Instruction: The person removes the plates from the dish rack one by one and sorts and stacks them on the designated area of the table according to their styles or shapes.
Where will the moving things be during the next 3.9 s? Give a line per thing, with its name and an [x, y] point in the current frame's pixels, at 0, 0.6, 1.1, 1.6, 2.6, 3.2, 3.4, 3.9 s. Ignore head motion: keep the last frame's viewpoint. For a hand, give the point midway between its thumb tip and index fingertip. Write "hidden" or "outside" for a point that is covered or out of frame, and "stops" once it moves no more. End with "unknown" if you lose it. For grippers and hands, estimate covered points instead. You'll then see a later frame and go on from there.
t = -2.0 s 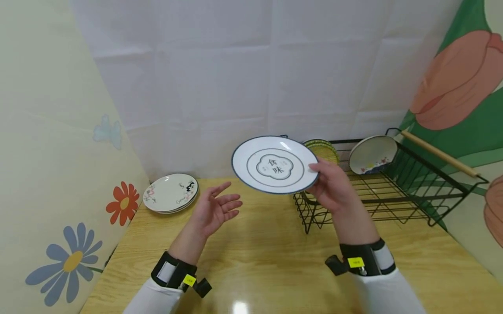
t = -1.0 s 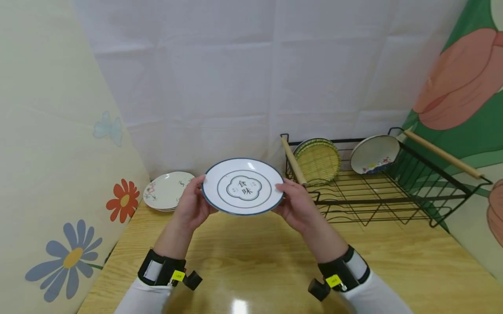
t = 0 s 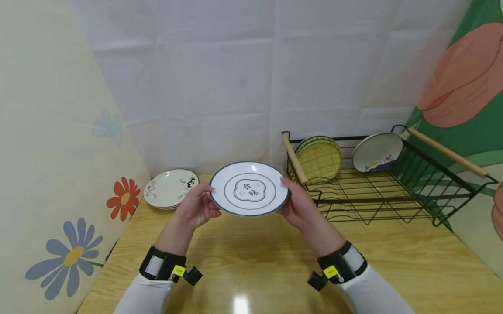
white plate with blue rim: [249, 188] [247, 184] [232, 172] [197, 167] [167, 188] stops
left hand: [229, 187] [227, 185] [216, 177] [187, 175] [157, 196] stops
right hand: [287, 176] [287, 174] [284, 175] [280, 181] [267, 196] stops

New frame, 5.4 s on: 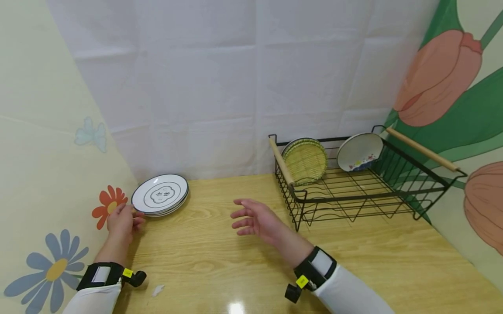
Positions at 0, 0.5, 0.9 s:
left hand: [134, 204] [154, 192] [182, 191]
right hand: [247, 202] [250, 188] [277, 152]

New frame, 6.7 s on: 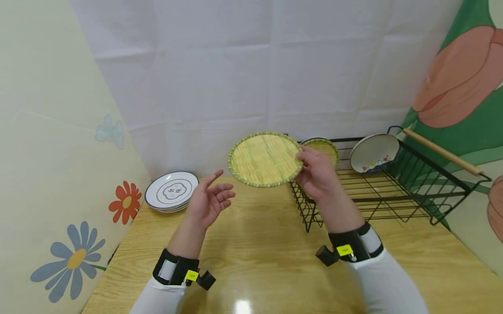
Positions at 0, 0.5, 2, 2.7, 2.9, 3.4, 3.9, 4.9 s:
yellow-green woven plate: [266, 160] [246, 179] [246, 180] [249, 190] stops
left hand: [229, 174] [228, 177] [238, 180] [240, 192] [239, 193] [240, 194] [240, 193] [237, 189]
right hand: [305, 149] [284, 168] [277, 172] [281, 188] [282, 188] [282, 189] [282, 189] [280, 178]

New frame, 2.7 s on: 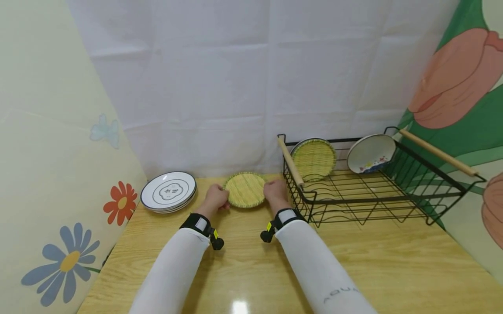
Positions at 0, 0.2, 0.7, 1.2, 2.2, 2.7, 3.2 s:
left hand: [237, 193] [236, 193] [237, 194] [238, 194] [234, 190] [243, 180] [260, 180]
right hand: [278, 188] [279, 188] [280, 189] [280, 189] [278, 179] [253, 173] [292, 127]

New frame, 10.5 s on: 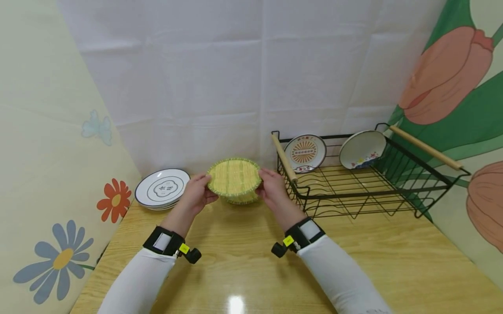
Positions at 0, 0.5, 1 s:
yellow-green woven plate: [235, 177] [240, 181] [241, 185]
left hand: [223, 175] [230, 180] [231, 184]
right hand: [269, 170] [271, 177] [274, 181]

